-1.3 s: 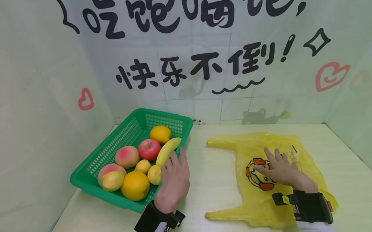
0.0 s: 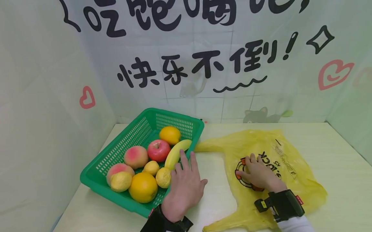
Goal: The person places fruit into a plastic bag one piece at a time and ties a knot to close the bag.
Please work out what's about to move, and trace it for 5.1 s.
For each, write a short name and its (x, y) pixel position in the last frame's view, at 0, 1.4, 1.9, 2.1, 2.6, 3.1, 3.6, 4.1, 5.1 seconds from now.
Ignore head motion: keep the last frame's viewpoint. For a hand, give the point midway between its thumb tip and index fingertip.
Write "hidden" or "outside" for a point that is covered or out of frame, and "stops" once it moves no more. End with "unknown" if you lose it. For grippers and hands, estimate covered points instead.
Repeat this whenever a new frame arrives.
yellow plastic bag: (269, 177) (263, 178) (266, 172) (263, 172) (256, 173) (255, 173) (264, 169) (272, 162) (258, 170)
left hand: (197, 164) (233, 186) (239, 191) (236, 189) (237, 197) (234, 195) (230, 200) (229, 197) (202, 176)
right hand: (237, 163) (252, 150) (270, 139) (264, 142) (254, 150) (256, 148) (288, 133) (316, 130) (280, 130)

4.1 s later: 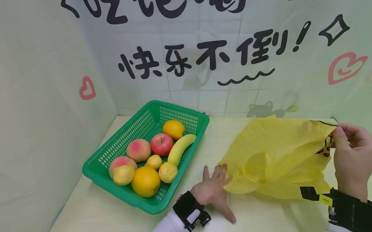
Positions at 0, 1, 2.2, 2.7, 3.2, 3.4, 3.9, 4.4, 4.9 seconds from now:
yellow plastic bag: (278, 159) (263, 166) stops
small yellow lemon: (123, 175) (123, 175) hidden hidden hidden (127, 173) (137, 160) (173, 150) (203, 155)
left hand: (232, 193) (206, 172) (160, 167) (151, 171) (136, 167) (131, 168) (143, 157) (177, 149) (205, 155)
right hand: (326, 126) (288, 127) (291, 128) (291, 129) (290, 129) stops

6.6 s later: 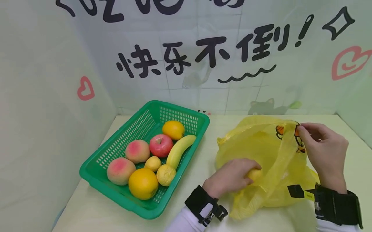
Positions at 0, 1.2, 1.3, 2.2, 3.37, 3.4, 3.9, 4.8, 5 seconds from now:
small yellow lemon: (253, 175) (256, 185) (256, 186) (253, 186) stops
left hand: (252, 172) (255, 181) (254, 179) (230, 165) (175, 147) (175, 147) (177, 146) (172, 144) (167, 144)

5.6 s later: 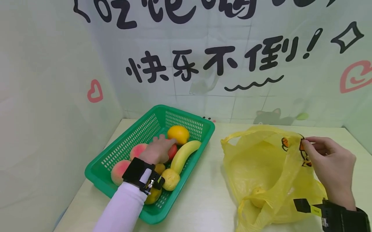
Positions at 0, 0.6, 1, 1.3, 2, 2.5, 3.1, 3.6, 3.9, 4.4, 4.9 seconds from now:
red apple: (169, 151) (168, 150) (171, 147) (174, 138) (192, 135) (216, 148) (246, 163) (257, 167) (260, 166) (267, 170) (267, 173)
left hand: (170, 149) (171, 150) (174, 145) (177, 136) (194, 133) (217, 147) (247, 160) (257, 166) (259, 166) (265, 168) (265, 170)

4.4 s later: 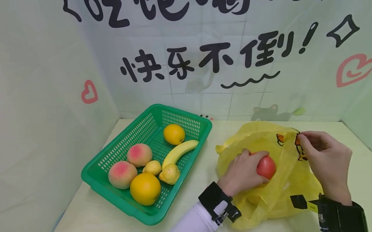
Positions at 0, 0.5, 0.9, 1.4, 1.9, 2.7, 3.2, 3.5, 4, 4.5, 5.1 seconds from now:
red apple: (264, 167) (265, 170) (268, 173) (268, 174) (266, 173) (262, 170) stops
left hand: (262, 165) (263, 167) (266, 170) (266, 172) (264, 171) (258, 163) (251, 155) (238, 150) (177, 139) (144, 128) (143, 145)

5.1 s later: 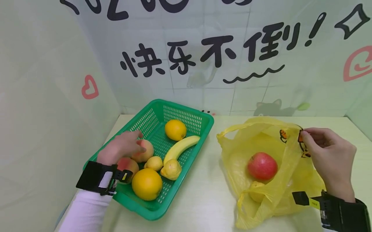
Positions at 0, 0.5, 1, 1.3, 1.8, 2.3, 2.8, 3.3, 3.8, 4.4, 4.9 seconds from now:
pink and yellow peach: (142, 151) (143, 150) (144, 150) (145, 149) (149, 145) (157, 134) (188, 142) (221, 160) (244, 160) (252, 146) (249, 141)
left hand: (144, 141) (145, 144) (146, 145) (148, 145) (150, 140) (156, 131) (186, 140) (217, 156) (238, 154) (246, 140) (244, 135)

